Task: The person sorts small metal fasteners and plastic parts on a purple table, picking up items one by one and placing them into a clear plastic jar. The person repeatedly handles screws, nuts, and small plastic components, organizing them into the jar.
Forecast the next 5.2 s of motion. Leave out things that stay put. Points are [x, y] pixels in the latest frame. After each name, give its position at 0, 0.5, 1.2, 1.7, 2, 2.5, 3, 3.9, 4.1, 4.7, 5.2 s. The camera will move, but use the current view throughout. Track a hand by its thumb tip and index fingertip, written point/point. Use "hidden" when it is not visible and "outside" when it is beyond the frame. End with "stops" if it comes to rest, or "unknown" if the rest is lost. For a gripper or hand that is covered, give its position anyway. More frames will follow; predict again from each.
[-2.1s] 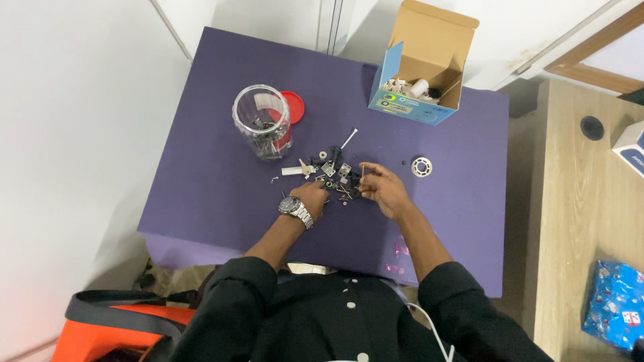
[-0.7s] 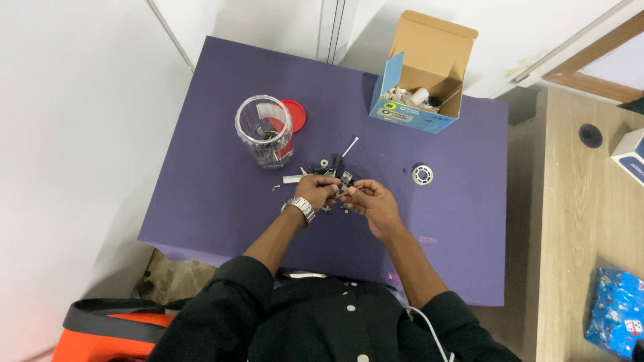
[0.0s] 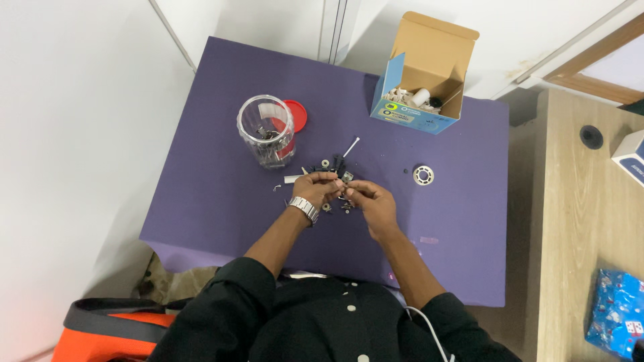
long thin metal screw: [344, 184] [339, 187] [337, 189] [338, 193] [346, 190] [345, 192] [328, 170] [297, 138] [285, 120] hidden hidden
left hand: [337, 181]/[335, 176] [333, 183]/[332, 174] [334, 183]/[331, 176] [330, 181]/[327, 176] [319, 183]/[319, 178] [305, 178]/[311, 171] [292, 148]/[289, 145] [281, 148]/[237, 108] [282, 153]/[239, 112] [278, 156]/[235, 114] [320, 218]/[324, 205]
right hand: [349, 191]/[348, 185] [344, 196]/[342, 189] [341, 198]/[336, 193] [343, 200]/[339, 193] [353, 195]/[345, 192] [353, 191]/[342, 187] [331, 181]/[326, 172] [311, 145]/[305, 140] [295, 128]/[292, 118] [322, 153]/[322, 144] [352, 222]/[357, 197]

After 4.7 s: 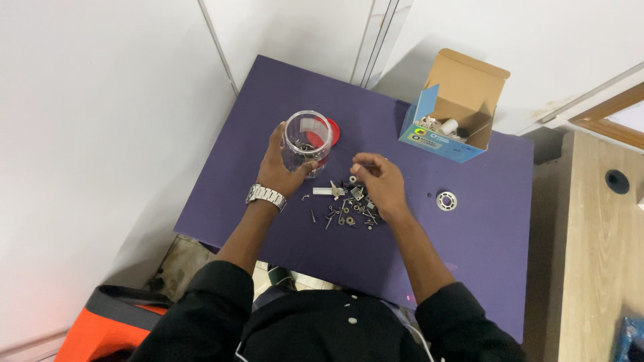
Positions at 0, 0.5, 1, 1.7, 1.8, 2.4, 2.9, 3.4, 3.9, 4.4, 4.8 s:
small black plastic piece: hidden hidden hidden [394, 211] [400, 208] [455, 118] [432, 124] stops
left hand: [316, 167]/[280, 123] [345, 232]/[350, 219] [357, 233]/[367, 225] [355, 228]/[362, 226] [356, 228]/[364, 226] [374, 217]/[380, 213] [369, 215]/[375, 214] [367, 214]/[370, 212] [340, 199]/[345, 190] [341, 199]/[346, 194] [338, 202]/[343, 197]
right hand: [357, 169]/[357, 160] [377, 240]/[384, 215] [382, 227]/[378, 217] [402, 214]/[400, 203] [408, 210]/[406, 200] [463, 130]/[467, 118] [394, 220]/[394, 210] [385, 227]/[384, 215] [380, 208]/[380, 197] [373, 211]/[372, 206] [375, 215]/[370, 208]

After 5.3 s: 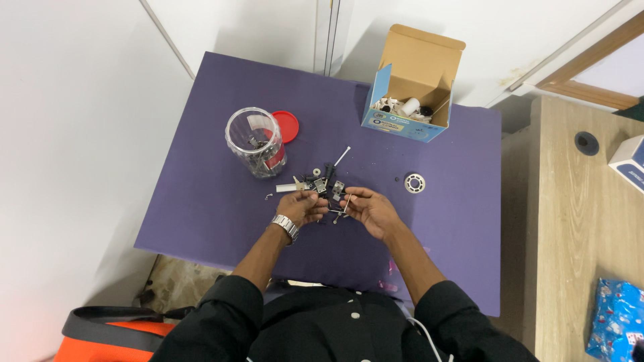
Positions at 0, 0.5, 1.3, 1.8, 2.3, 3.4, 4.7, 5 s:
silver screw: [347, 204] [335, 205] hidden hidden hidden [319, 214] hidden [318, 172]
left hand: [313, 196]/[317, 194] [325, 195]/[339, 201] [317, 198]/[323, 192] [317, 197]/[321, 196] [327, 199]/[331, 194] [327, 198]/[331, 196] [318, 191]/[324, 182] [282, 170]/[282, 163]
right hand: [353, 196]/[346, 191] [343, 199]/[337, 194] [341, 212]/[337, 209] [341, 203]/[342, 200] [333, 204]/[334, 199] [332, 206]/[332, 192] [322, 179]/[313, 180] [322, 158]/[314, 152]

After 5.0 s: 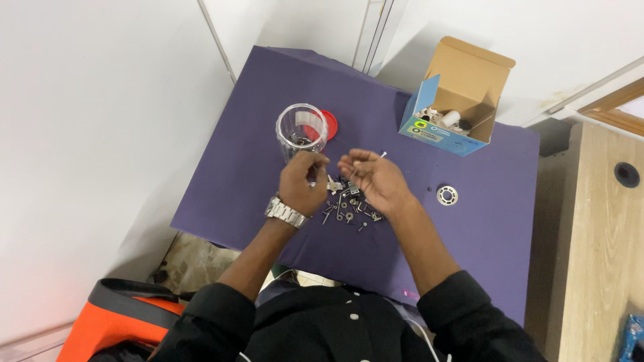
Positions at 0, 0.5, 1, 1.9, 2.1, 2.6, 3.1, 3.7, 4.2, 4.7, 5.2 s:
silver screw: [353, 173] [318, 125] hidden hidden hidden hidden hidden hidden hidden hidden hidden
wide metal washer: [349, 216] [349, 216] [349, 216] [349, 216] [349, 216] [349, 216] [349, 216] [349, 216] [353, 211] [357, 205] [361, 200]
left hand: [321, 168]/[323, 161] [309, 167]/[291, 126] [299, 173]/[287, 126] [342, 221]/[346, 206] [344, 223]/[348, 212] [339, 219]/[342, 215] [334, 213]/[341, 210] [345, 221]/[348, 214] [345, 223]/[350, 216] [356, 210]/[352, 206] [360, 203]/[362, 195]
right hand: [359, 160]/[351, 153] [320, 124]/[315, 113] [323, 130]/[313, 113] [362, 228]/[362, 210] [363, 223]/[360, 212] [364, 220]/[361, 213] [361, 209]/[355, 202] [359, 215]/[356, 209] [361, 213]/[355, 209] [374, 198]/[369, 197] [373, 195]/[366, 196]

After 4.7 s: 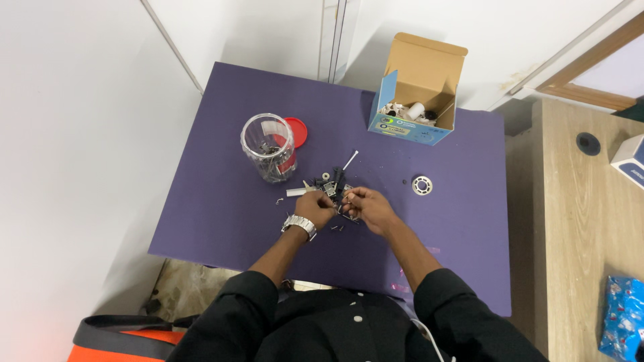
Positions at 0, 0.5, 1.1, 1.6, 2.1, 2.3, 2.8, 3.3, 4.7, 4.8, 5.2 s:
wide metal washer: [332, 206] [335, 198] [341, 194] [316, 192] [318, 197] [318, 197] [320, 194] hidden hidden hidden hidden
left hand: [333, 209]/[330, 206] [336, 202]/[338, 194] [326, 197]/[333, 188] [301, 179]/[319, 182] [299, 181]/[325, 188] [303, 180]/[325, 187] [306, 178]/[324, 184] [331, 183]/[342, 184] [314, 227]/[324, 219] [315, 224]/[324, 218] [316, 214]/[321, 211]
right hand: [350, 194]/[345, 195] [347, 192]/[340, 194] [345, 195]/[342, 198] [351, 184]/[335, 187] [332, 196]/[322, 185] [333, 195]/[322, 184] [359, 180]/[347, 186] [355, 185]/[341, 190] [260, 145]/[259, 134] [282, 146]/[280, 138] [341, 217]/[337, 207]

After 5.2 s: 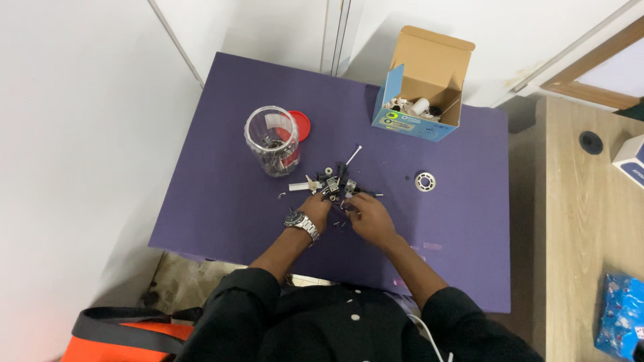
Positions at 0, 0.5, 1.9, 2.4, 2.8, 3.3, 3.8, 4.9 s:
left hand: [323, 210]/[328, 207] [320, 210]/[325, 206] [324, 201]/[326, 197] [323, 204]/[325, 201] [323, 206]/[323, 201] [323, 208]/[324, 205] [327, 208]/[328, 204] [345, 206]/[345, 208]
right hand: [349, 214]/[345, 203] [345, 207]/[344, 200] [349, 209]/[349, 207] [350, 214]/[351, 211] [352, 213]/[355, 211] [352, 215]/[349, 210] [350, 208]/[350, 200] [349, 193]/[345, 191]

